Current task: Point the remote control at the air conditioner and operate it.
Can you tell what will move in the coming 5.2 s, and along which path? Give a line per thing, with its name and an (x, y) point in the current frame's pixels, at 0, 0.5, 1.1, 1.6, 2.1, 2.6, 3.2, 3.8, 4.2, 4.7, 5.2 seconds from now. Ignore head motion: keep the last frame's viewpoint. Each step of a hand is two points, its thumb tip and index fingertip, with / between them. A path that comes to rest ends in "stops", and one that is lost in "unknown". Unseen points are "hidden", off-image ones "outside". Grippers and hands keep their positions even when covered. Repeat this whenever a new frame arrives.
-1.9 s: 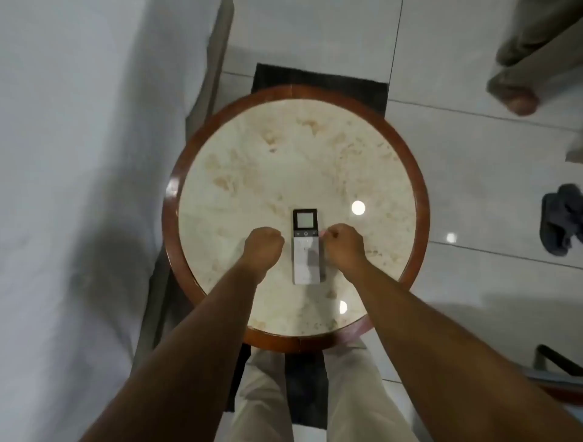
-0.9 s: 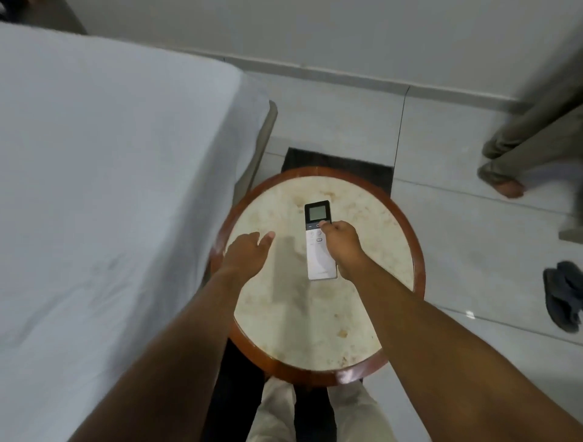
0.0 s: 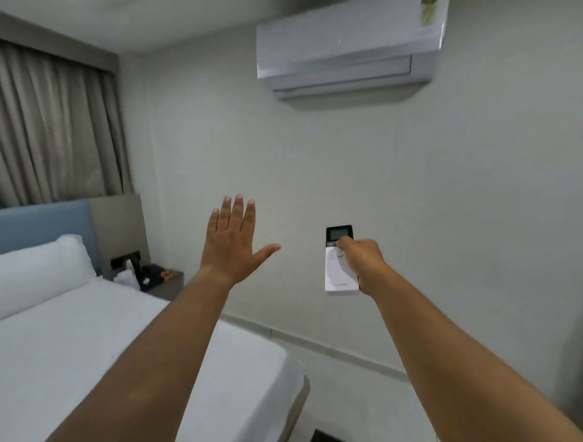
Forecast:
white remote control with black display: (341, 260) (365, 167) (374, 118) (373, 120) (371, 132) (368, 137) (369, 133) (367, 129) (371, 130) stops
left hand: (277, 239)/(246, 195) (298, 161)/(258, 106) (301, 126)/(258, 70) (301, 123)/(258, 65) (301, 125)/(264, 72) (302, 125)/(260, 68) (299, 124)/(257, 65) (295, 118)/(252, 59) (298, 121)/(255, 62) (299, 122)/(255, 65) (298, 123)/(255, 69)
right hand: (343, 243)/(341, 248) (365, 151)/(364, 157) (372, 102)/(371, 110) (370, 105)/(368, 112) (369, 115)/(368, 122) (366, 121)/(364, 128) (367, 115)/(366, 122) (366, 110)/(364, 118) (370, 110)/(368, 120) (375, 111)/(374, 120) (375, 111)/(372, 119)

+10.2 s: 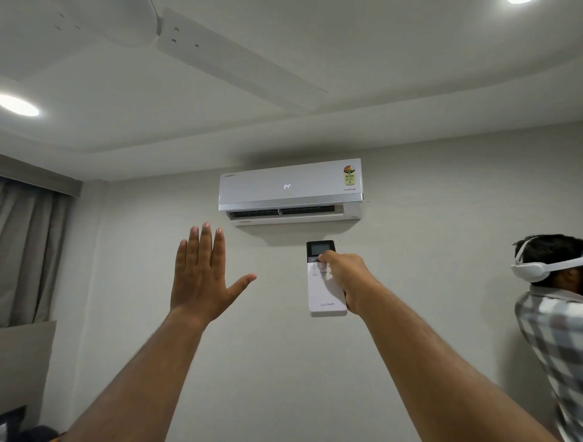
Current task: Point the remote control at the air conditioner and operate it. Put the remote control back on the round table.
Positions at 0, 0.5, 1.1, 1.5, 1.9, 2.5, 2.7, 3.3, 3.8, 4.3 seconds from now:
white remote control with black display: (325, 279) (324, 279) (321, 282) (322, 283) (321, 284) (306, 342) (306, 396) outside outside hidden
left hand: (251, 275)/(214, 232) (250, 276)/(213, 234) (249, 279)/(214, 237) (251, 280)/(215, 239) (253, 281)/(217, 239) (294, 327)/(303, 334) (297, 383)/(301, 380) outside outside unknown
right hand: (321, 262)/(323, 268) (320, 263)/(322, 270) (318, 265)/(322, 272) (319, 267)/(322, 272) (319, 269)/(321, 274) (305, 320)/(306, 326) (307, 373)/(320, 374) outside outside unknown

